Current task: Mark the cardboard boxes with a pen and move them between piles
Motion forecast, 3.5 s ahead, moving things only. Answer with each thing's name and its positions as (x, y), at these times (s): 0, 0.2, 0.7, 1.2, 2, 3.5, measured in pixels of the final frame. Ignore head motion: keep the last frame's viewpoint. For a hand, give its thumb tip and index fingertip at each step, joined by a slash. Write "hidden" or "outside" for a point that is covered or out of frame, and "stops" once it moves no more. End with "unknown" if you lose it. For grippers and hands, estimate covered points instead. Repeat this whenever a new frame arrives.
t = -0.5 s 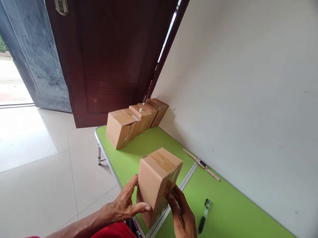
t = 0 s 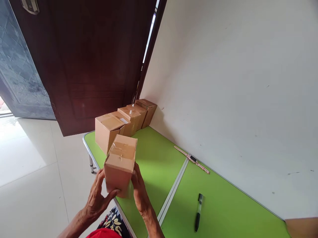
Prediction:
small narrow taped cardboard box: (120, 165) (128, 155) (155, 125) (156, 117) stops
cardboard box with green print: (303, 229) (303, 229) (303, 229) (303, 229) (303, 229) outside
left hand: (117, 186)/(111, 169) (119, 171)/(118, 157) (147, 144)/(144, 134) (147, 149)/(145, 144) (304, 237)/(290, 214) unknown
right hand: (133, 170)/(131, 156) (125, 175)/(138, 153) (149, 132)/(163, 128) (147, 125)/(159, 125) unknown

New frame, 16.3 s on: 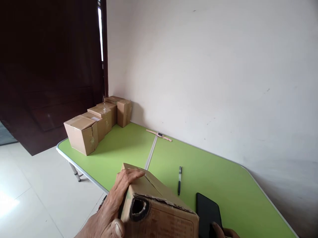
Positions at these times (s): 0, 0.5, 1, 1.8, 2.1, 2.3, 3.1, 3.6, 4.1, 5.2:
cardboard box with green print: (158, 208) (159, 179) (160, 165) (169, 148) (181, 140) (217, 148) (259, 159) (265, 160) hidden (231, 153)
plain cardboard box with torn corner: (82, 134) (82, 134) (82, 134) (82, 134) (82, 134) (82, 134) (82, 134) (82, 134) (82, 134) (132, 159)

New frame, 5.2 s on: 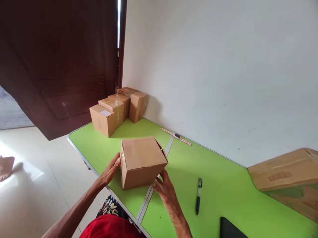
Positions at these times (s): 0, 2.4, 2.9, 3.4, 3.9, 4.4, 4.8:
plain cardboard box with torn corner: (142, 162) outside outside (165, 232) outside outside outside
left hand: (120, 157)/(124, 154) (185, 217)/(169, 214) (185, 212)/(180, 205) (176, 210)/(179, 187) outside outside outside

